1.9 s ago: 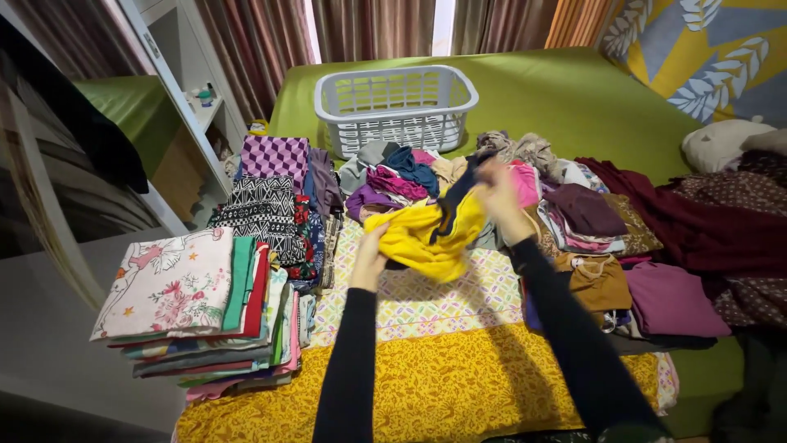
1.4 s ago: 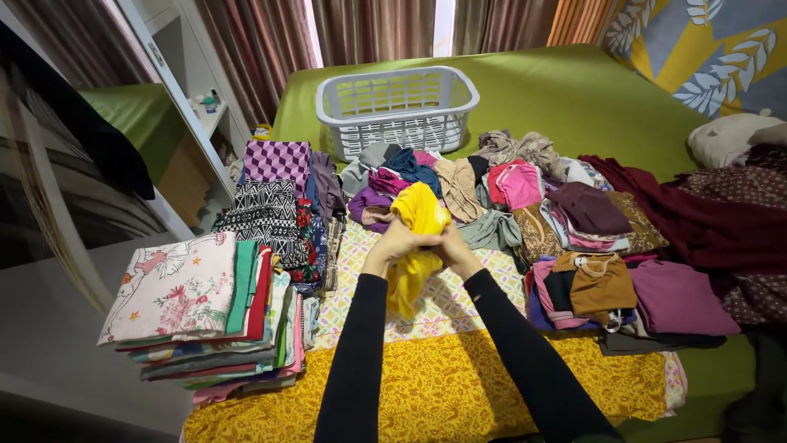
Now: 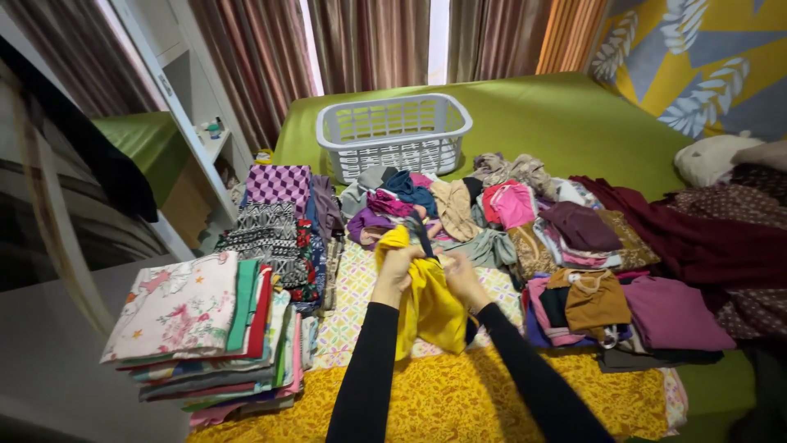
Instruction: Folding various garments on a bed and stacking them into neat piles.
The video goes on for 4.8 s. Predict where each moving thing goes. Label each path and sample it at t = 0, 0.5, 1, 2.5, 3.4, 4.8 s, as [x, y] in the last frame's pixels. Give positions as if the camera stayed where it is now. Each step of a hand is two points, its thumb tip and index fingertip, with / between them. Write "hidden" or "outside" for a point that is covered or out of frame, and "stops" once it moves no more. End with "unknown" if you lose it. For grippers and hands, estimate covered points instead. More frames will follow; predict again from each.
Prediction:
yellow shirt with navy sleeves: [425, 293] [430, 269] [422, 252] [439, 243] [427, 230] [412, 326]
left hand: [424, 252]/[427, 231] [406, 232]/[407, 224] [357, 232]/[359, 228] [352, 218]/[350, 216] [349, 174]/[352, 170] [364, 333]/[332, 324]
right hand: [433, 272]/[429, 263] [492, 189]/[488, 191] [493, 188]/[486, 172] [534, 184]/[526, 174] [538, 179]/[529, 159] [462, 279]/[465, 280]

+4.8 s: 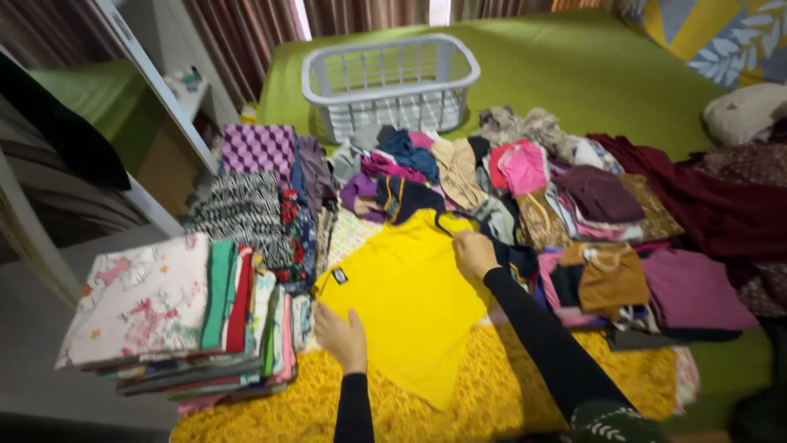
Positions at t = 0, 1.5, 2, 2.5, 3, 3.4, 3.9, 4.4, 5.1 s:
yellow shirt with navy sleeves: [403, 295] [420, 178] [422, 258] [423, 263] [425, 268] [420, 260] [426, 270] [417, 272] [421, 277]
left hand: [354, 304]/[320, 295] [302, 170]/[295, 154] [356, 290]/[344, 273] [343, 311]/[344, 305] [426, 292]/[413, 267] [372, 233]/[376, 210] [359, 245]/[358, 242] [335, 271]/[335, 274] [359, 268]/[344, 251]
right hand: [456, 247]/[458, 247] [555, 120]/[554, 109] [512, 260]/[504, 257] [519, 264]/[518, 263] [455, 283]/[465, 256] [485, 202]/[488, 186] [493, 216]/[490, 215] [505, 246]/[498, 243] [495, 258]/[506, 242]

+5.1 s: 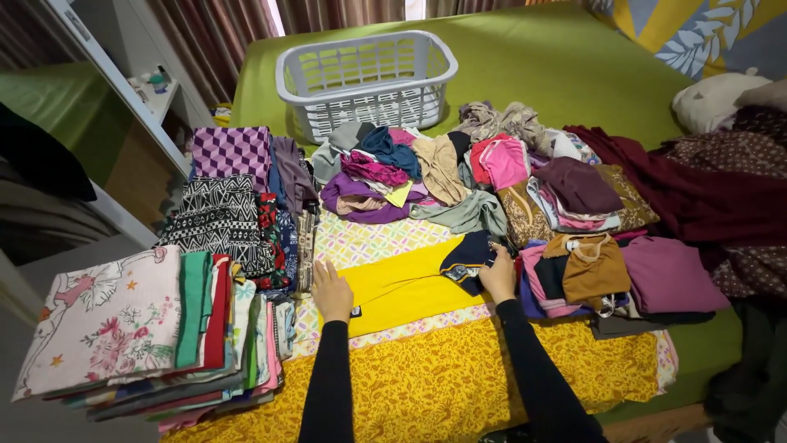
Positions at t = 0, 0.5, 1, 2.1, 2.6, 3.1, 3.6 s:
yellow shirt with navy sleeves: [409, 283] [409, 281] [390, 288] [394, 295] [460, 268] [424, 270] [415, 276]
left hand: [345, 276]/[328, 259] [350, 283]/[338, 266] [399, 275]/[387, 269] [379, 272]/[363, 261] [373, 270]/[373, 267] [401, 263]/[394, 261] [411, 275]/[392, 256]
right hand: [485, 260]/[496, 243] [475, 261]/[473, 232] [433, 253]/[428, 241] [430, 278]/[429, 253] [490, 257]/[484, 220] [453, 228]/[445, 218] [416, 263]/[424, 239]

